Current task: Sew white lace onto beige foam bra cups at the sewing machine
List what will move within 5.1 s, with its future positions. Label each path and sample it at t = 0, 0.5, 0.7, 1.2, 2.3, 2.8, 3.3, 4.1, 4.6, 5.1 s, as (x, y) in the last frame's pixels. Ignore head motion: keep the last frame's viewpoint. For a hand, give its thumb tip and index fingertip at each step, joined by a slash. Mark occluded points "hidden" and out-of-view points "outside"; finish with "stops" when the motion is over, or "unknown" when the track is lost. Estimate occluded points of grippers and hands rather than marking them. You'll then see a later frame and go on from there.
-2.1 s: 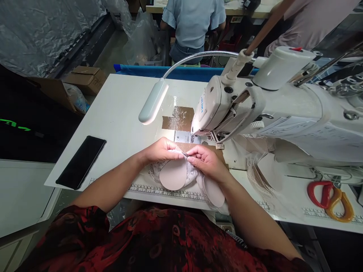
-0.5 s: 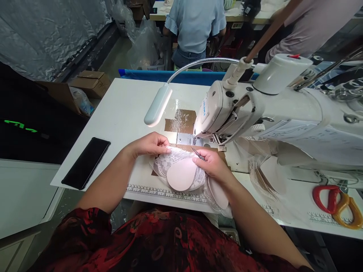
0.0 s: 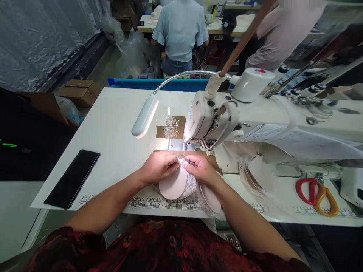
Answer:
beige foam bra cup with white lace: (177, 182) (174, 179) (175, 179) (176, 175) (152, 180) (120, 137) (119, 130) stops
beige foam bra cup with white lace: (209, 198) (209, 198) (209, 198) (209, 198) (195, 190) (158, 121) stops
beige foam bra cup with white lace: (259, 175) (259, 175) (259, 175) (259, 175) (259, 175) (259, 175) (267, 179) (246, 163) (249, 164) (262, 188)
small dark metal thread snips: (189, 162) (187, 158) (188, 157) (189, 159) (214, 176) (170, 157) (282, 185) (257, 174) (266, 177) (276, 199)
left hand: (178, 165)/(174, 168) (177, 162)/(175, 167) (177, 161)/(174, 168) (178, 164)/(176, 161) (145, 171)/(147, 172) (123, 148)/(123, 138) (156, 150)/(156, 139) (170, 159)/(173, 149) (203, 189)/(213, 181) (232, 180)/(234, 160)
right hand: (182, 164)/(180, 165) (182, 161)/(186, 165) (182, 161)/(187, 164) (185, 160)/(190, 167) (206, 180)/(203, 180) (175, 171)/(163, 168) (268, 180)/(274, 185) (247, 171)/(247, 169) (255, 175)/(253, 169) (260, 197)/(256, 192)

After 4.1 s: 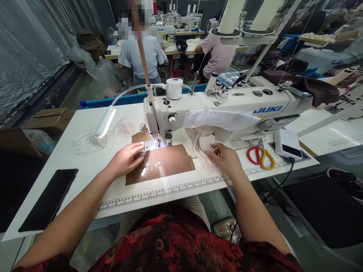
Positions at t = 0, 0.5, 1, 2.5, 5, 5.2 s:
beige foam bra cup with white lace: hidden hidden (206, 165) hidden (154, 185) (165, 195)
beige foam bra cup with white lace: (206, 146) (207, 145) (214, 159) hidden (95, 169) (95, 169)
small dark metal thread snips: (216, 152) (221, 152) (224, 165) (198, 160) (207, 154) (207, 154)
left hand: (143, 156)/(146, 148) (171, 171)/(179, 164) (194, 160)/(194, 145) unknown
right hand: (208, 151)/(209, 150) (212, 152)/(212, 149) (213, 166)/(213, 164) (187, 162)/(181, 155) (171, 187)/(174, 185) (163, 186)/(166, 185)

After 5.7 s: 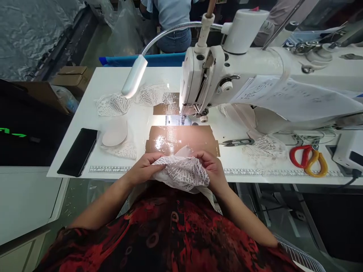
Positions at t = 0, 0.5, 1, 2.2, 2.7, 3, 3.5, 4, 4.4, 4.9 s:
beige foam bra cup with white lace: (183, 172) (179, 173) (182, 182) (174, 148) (167, 175) (168, 171) (170, 173) (175, 168) (144, 125) (167, 129)
left hand: (169, 163)/(170, 167) (170, 173)/(173, 156) (159, 187)/(146, 188) (171, 167)/(173, 155) (161, 180)/(167, 152) (166, 175)/(167, 170) (171, 162)/(169, 166) (180, 161)/(173, 165) (150, 120)/(145, 127) (180, 138)/(176, 142)
right hand: (189, 163)/(189, 156) (183, 172)/(184, 177) (201, 174)/(201, 177) (190, 152)/(189, 155) (170, 174)/(174, 174) (172, 163)/(176, 168) (173, 161)/(173, 158) (179, 154)/(181, 158) (199, 140)/(197, 139) (188, 137)/(181, 136)

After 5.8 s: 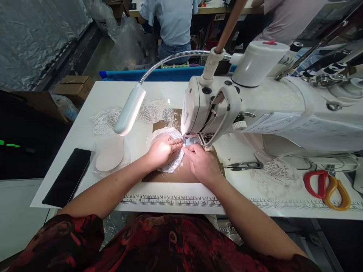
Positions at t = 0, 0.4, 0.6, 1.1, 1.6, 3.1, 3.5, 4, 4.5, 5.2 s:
beige foam bra cup with white lace: (106, 122) (106, 122) (106, 122) (106, 122) (94, 117) (105, 114) stops
beige foam bra cup with white lace: (168, 148) (167, 145) (166, 144) (140, 160) (113, 154) stops
beige foam bra cup with white lace: (111, 155) (111, 155) (111, 155) (111, 155) (111, 155) (197, 176) (183, 189) (180, 203) (174, 195) (184, 184)
left hand: (181, 149)/(184, 146) (179, 146)/(183, 140) (178, 145)/(182, 138) (150, 136)/(152, 129) (114, 121)/(116, 117) (147, 198)/(150, 165) (157, 184)/(162, 184) (165, 217)/(168, 168) (160, 191)/(164, 189) (162, 224)/(155, 222)
right hand: (192, 156)/(182, 148) (193, 156)/(183, 149) (193, 156)/(183, 150) (195, 156)/(183, 150) (195, 157)/(183, 151) (187, 222)/(184, 218) (193, 210)/(200, 214) (178, 216)/(177, 207) (193, 191)/(185, 196) (199, 180)/(203, 182)

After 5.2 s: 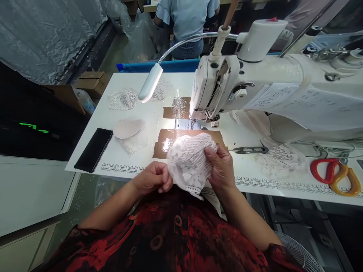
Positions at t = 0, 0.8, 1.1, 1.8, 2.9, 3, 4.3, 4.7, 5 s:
beige foam bra cup with white lace: (190, 162) (182, 177) (184, 177) (166, 148) (175, 133) (174, 131) (177, 126) (177, 151) (178, 153)
left hand: (171, 180)/(165, 182) (179, 164)/(179, 165) (180, 163)/(180, 165) (157, 127)/(155, 131) (191, 135)/(192, 133) (191, 132)/(192, 130) (180, 129)/(185, 126) (178, 131)/(182, 124) (183, 140)/(178, 138)
right hand: (203, 149)/(207, 154) (182, 161)/(185, 167) (183, 159)/(183, 158) (204, 147)/(202, 146) (198, 141)/(191, 137) (199, 139)/(191, 133) (200, 141)/(190, 135) (197, 147)/(189, 144) (198, 146)/(190, 146)

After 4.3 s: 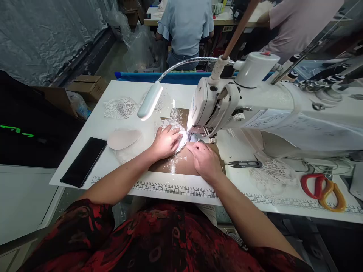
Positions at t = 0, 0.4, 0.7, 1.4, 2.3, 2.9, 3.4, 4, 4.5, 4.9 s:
beige foam bra cup with white lace: (174, 136) (174, 163) (175, 165) (177, 166) (179, 165) (176, 161) (173, 156) (172, 152) (173, 151) (171, 149)
left hand: (177, 141)/(182, 138) (176, 144)/(180, 137) (180, 154)/(175, 151) (178, 151)/(181, 147) (181, 153)/(188, 145) (178, 151)/(188, 144) (177, 147)/(187, 144) (183, 156)/(180, 159) (179, 159)/(187, 159) (179, 161)/(188, 159)
right hand: (197, 154)/(187, 148) (194, 160)/(186, 157) (195, 160)/(187, 159) (197, 160)/(189, 160) (199, 155)/(192, 152) (197, 155)/(191, 154) (195, 157)/(188, 154) (200, 156)/(193, 156) (196, 164)/(190, 163) (196, 163)/(190, 163)

